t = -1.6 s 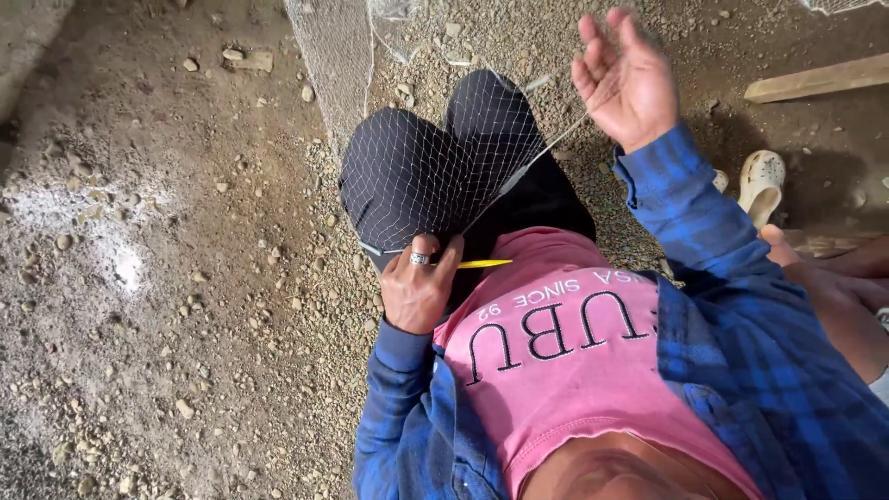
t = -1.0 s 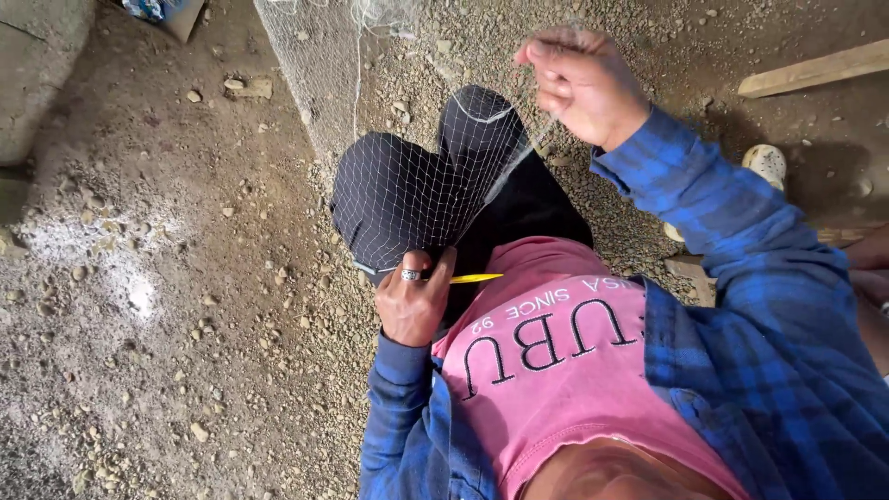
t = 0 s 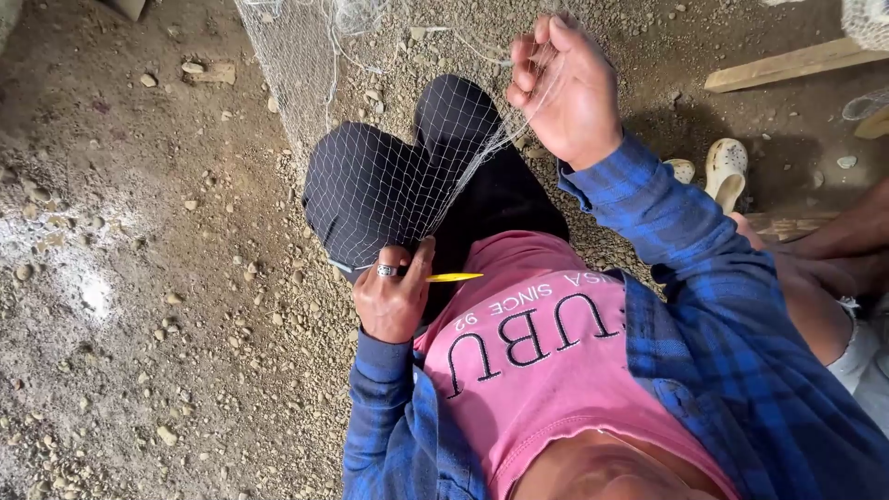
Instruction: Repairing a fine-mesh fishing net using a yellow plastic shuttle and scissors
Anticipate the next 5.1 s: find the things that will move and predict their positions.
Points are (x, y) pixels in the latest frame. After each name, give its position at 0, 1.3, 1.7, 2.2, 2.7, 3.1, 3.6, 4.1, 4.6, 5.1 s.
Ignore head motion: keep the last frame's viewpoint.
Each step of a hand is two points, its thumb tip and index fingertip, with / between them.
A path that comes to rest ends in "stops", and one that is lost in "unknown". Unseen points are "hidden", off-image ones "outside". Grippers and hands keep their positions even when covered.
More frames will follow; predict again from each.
yellow plastic netting shuttle: (429, 279) (496, 77) (501, 81) (506, 83) (502, 79) (508, 78) (418, 99) (438, 100) (495, 67) (673, 175)
white fine-mesh fishing net: (406, 178) (371, 179) (408, 178) (370, 177) (396, 172) (377, 180) (449, 161) (367, 182) (378, 177) (393, 176)
left hand: (423, 251)/(428, 238) (469, 104)/(480, 88) (288, 200)/(293, 186) (480, 152)/(458, 163) (220, 227)/(216, 213) (492, 97)/(492, 51) (409, 112)/(405, 83) (446, 87)/(457, 56) (498, 66)/(514, 38) (703, 194)/(714, 184)
right hand: (552, 30)/(546, 44) (517, 60)/(508, 51) (545, 42)/(539, 39) (545, 46)/(536, 43) (541, 45)/(535, 45) (527, 65)/(519, 62) (541, 33)/(544, 39) (540, 35)/(538, 33) (517, 69)/(516, 76) (541, 34)/(541, 32)

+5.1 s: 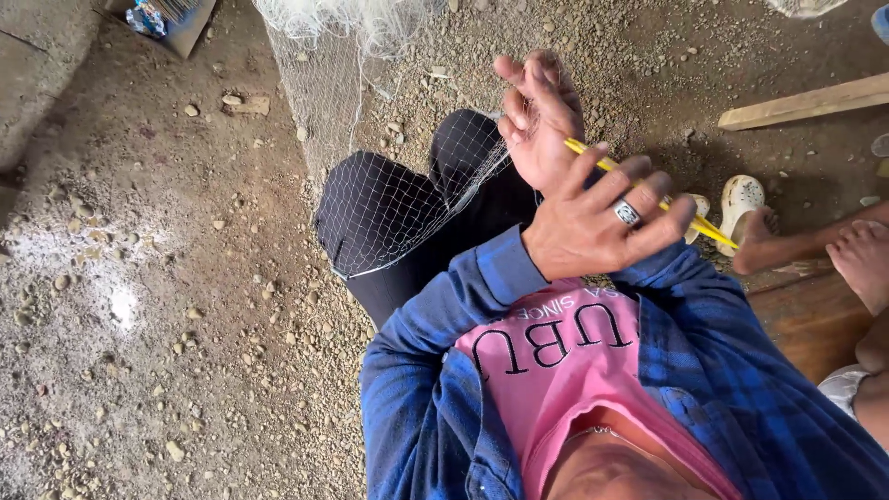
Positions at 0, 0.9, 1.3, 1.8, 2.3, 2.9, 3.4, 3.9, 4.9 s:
yellow plastic netting shuttle: (650, 194) (650, 244) (654, 251) (656, 272) (650, 289) (431, 151) (435, 146) (486, 103) (460, 132)
white fine-mesh fishing net: (396, 192) (390, 195) (391, 194) (396, 194) (397, 193) (359, 191) (357, 182) (364, 192) (362, 195)
left hand: (678, 212)/(687, 204) (659, 242)/(685, 246) (662, 247)/(689, 248) (669, 272)/(692, 276) (660, 293)/(686, 297) (437, 141)/(448, 116) (444, 133)/(457, 114) (474, 125)/(494, 91) (442, 159)/(454, 133)
right hand: (532, 69)/(533, 67) (485, 105)/(501, 72) (481, 105)/(487, 62) (503, 101)/(499, 56) (498, 96)/(500, 54) (511, 98)/(510, 35) (503, 104)/(509, 28) (499, 88)/outside (489, 100)/(512, 7)

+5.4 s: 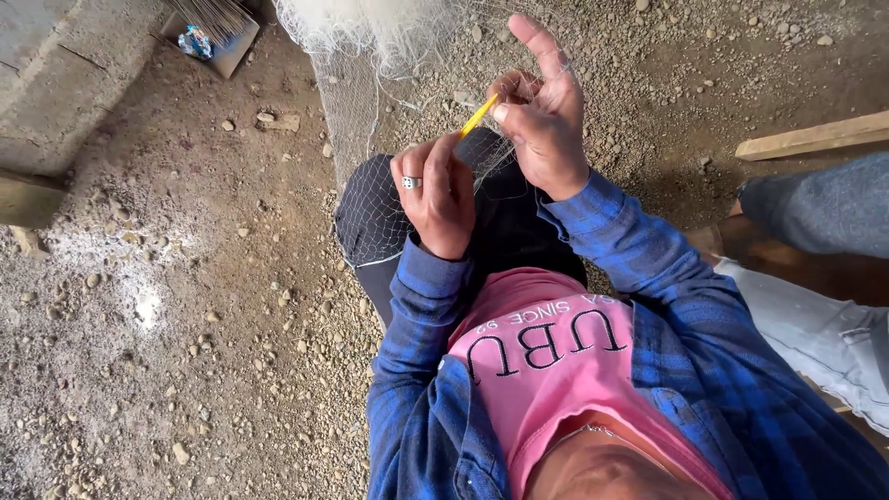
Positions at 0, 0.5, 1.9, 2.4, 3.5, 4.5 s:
yellow plastic netting shuttle: (463, 133) (466, 127) (417, 125) (410, 128) (453, 250) (543, 243)
white fine-mesh fishing net: (378, 187) (378, 186) (457, 170) (471, 169) (417, 180) (401, 184)
left hand: (444, 151)/(454, 134) (449, 146)/(458, 129) (427, 117)/(454, 110) (464, 121)/(468, 113) (455, 267)/(467, 254) (550, 252)/(561, 210)
right hand: (497, 108)/(516, 24) (496, 113)/(525, 24) (507, 107)/(502, 19) (505, 102)/(500, 18) (514, 110)/(500, 25) (492, 130)/(494, 35)

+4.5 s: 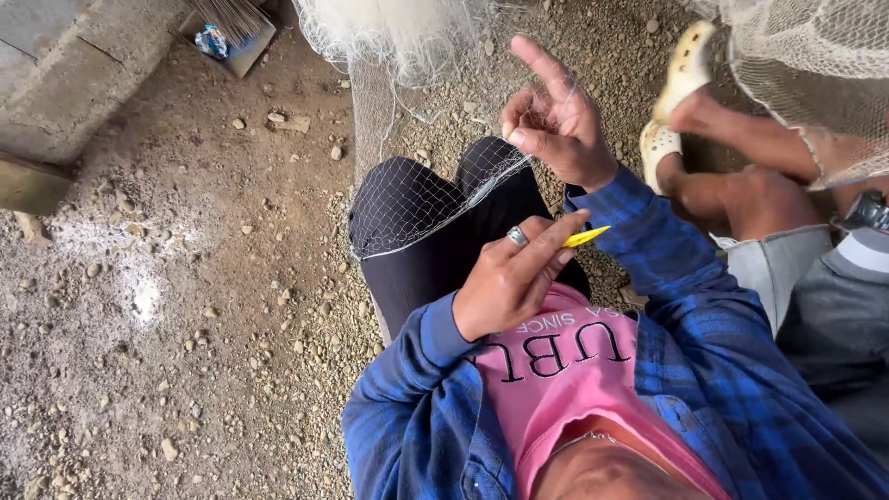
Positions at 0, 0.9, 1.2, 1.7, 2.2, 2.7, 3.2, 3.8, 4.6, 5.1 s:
yellow plastic netting shuttle: (558, 246) (591, 210) (432, 107) (409, 88) (413, 90) (416, 88) (452, 99) (506, 150) (492, 268) (492, 270)
white fine-mesh fishing net: (420, 183) (417, 186) (466, 180) (441, 190) (433, 194) (429, 194) (436, 197) (389, 186) (406, 188) (406, 188)
left hand: (565, 255)/(579, 214) (597, 225)/(608, 177) (460, 97)/(481, 76) (439, 78)/(465, 77) (434, 82)/(461, 92) (440, 83)/(464, 96) (472, 103)/(485, 101) (550, 208)/(552, 206) (527, 254)/(519, 217) (546, 265)/(520, 268)
right hand: (512, 135)/(519, 43) (507, 128)/(547, 37) (523, 111)/(537, 31) (519, 110)/(518, 39) (513, 113)/(516, 36) (509, 119)/(511, 40) (511, 122)/(515, 32) (492, 128)/(496, 42) (494, 131)/(497, 57) (493, 131)/(494, 64)

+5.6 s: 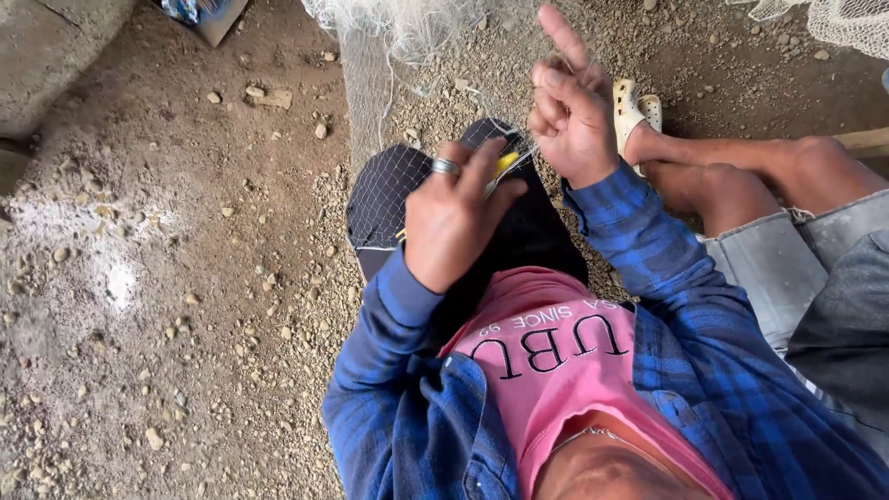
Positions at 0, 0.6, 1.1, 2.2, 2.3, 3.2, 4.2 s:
yellow plastic netting shuttle: (461, 193) (407, 277) (359, 299) (396, 86) (399, 92) (432, 126) (493, 125)
white fine-mesh fishing net: (392, 178) (415, 182) (399, 196) (446, 166) (450, 171) (479, 181) (401, 187)
left hand: (522, 186)/(498, 141) (447, 249)/(452, 233) (383, 265)/(393, 270) (400, 88)/(397, 51) (409, 86)/(401, 59) (454, 114)/(457, 105) (501, 120)/(514, 102)
right hand: (545, 76)/(546, 13) (524, 74)/(531, 68) (491, 95)/(489, 92) (499, 94)/(502, 84) (503, 95)/(508, 91) (540, 91)/(542, 88) (564, 92)/(568, 85)

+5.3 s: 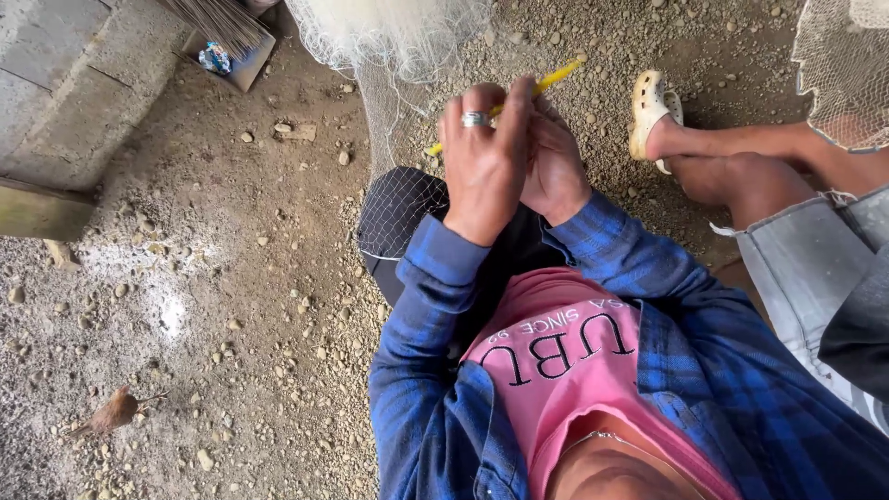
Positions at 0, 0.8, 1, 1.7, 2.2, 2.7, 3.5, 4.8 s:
yellow plastic netting shuttle: (506, 107) (632, 228) (626, 242) (629, 257) (623, 270) (625, 282) (614, 277) (477, 131)
white fine-mesh fishing net: (406, 194) (419, 200) (419, 202) (422, 198) (424, 196) (424, 195) (423, 194) (391, 190)
left hand: (524, 109)/(524, 77) (640, 241)/(661, 234) (637, 252)/(654, 245) (640, 261)/(653, 257) (637, 275)/(646, 272) (640, 298)/(650, 284) (625, 281)/(641, 272) (480, 141)/(490, 120)
right hand: (520, 110)/(519, 90) (520, 104)/(518, 91) (513, 119)/(514, 88) (511, 129)/(540, 141) (515, 129)/(509, 93) (514, 126)/(505, 83) (511, 129)/(541, 138) (499, 124)/(538, 35)

